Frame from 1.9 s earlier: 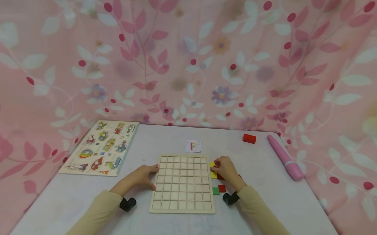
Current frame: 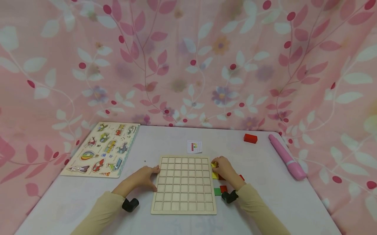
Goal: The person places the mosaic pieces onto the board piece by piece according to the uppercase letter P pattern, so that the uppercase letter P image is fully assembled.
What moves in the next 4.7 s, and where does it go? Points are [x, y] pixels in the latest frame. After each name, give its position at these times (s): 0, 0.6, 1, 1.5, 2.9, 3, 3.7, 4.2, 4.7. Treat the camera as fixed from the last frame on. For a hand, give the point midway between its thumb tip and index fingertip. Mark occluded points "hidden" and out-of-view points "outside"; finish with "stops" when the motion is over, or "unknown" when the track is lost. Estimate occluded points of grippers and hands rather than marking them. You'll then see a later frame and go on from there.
yellow square mosaic tile: [214, 165] [214, 165] [211, 162] [202, 164] [192, 166] stops
right hand: [211, 168] [212, 166] [207, 164] [198, 166] [189, 167] [189, 167] [189, 166] [198, 162] [210, 162]

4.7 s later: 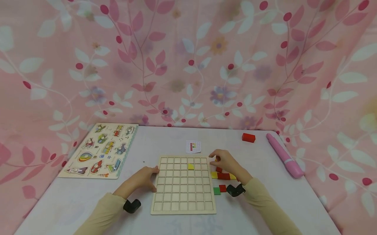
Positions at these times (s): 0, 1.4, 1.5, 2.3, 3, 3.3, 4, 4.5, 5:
orange square mosaic tile: [218, 159] [218, 159] [218, 159] [218, 159] [216, 157] [213, 154] [205, 153] [199, 154] [191, 158]
right hand: [209, 161] [213, 175] [213, 172] [217, 161] [213, 159] [211, 156] [203, 154] [196, 156] [188, 159]

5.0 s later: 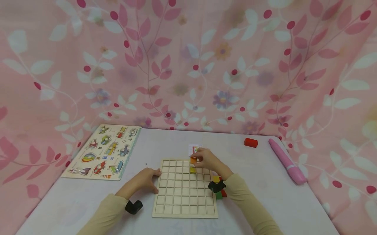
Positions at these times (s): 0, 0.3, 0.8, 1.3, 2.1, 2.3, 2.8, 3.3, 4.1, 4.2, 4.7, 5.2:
orange square mosaic tile: [193, 161] [190, 163] [188, 166] [186, 169] stops
right hand: [191, 162] [187, 164] [185, 167] [184, 170] [186, 170] [187, 169] [196, 163] [211, 165] [216, 170] [216, 171] [219, 173] [219, 173]

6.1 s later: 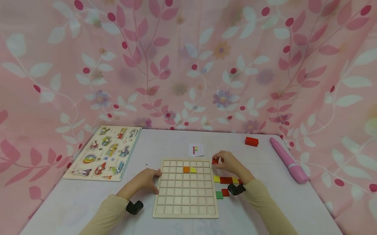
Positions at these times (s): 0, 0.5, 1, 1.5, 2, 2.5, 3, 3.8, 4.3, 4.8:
red square mosaic tile: [215, 161] [206, 159] [197, 159] [188, 160] [182, 165] [180, 169] stops
right hand: [212, 163] [203, 161] [194, 160] [185, 161] [178, 166] [176, 171] [176, 171] [183, 162] [203, 158] [216, 169]

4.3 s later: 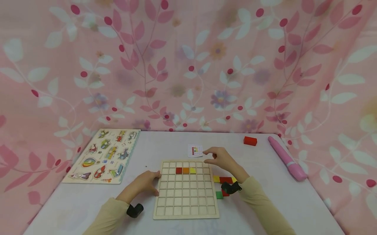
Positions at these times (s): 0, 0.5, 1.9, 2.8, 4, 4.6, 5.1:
red square mosaic tile: [223, 180] [223, 180] [223, 179] [223, 175] [200, 169] [186, 174] [180, 177]
right hand: [202, 159] [216, 169] [218, 182] [218, 178] [195, 172] [182, 178] [176, 180]

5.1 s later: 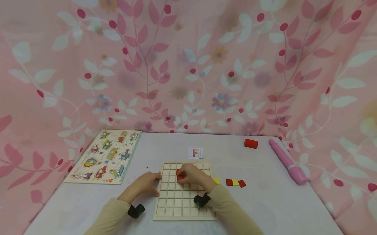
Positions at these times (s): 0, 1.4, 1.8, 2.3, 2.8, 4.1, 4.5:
right hand: [177, 181] [175, 182] [174, 182] [185, 172] [202, 170] [226, 182] [227, 183]

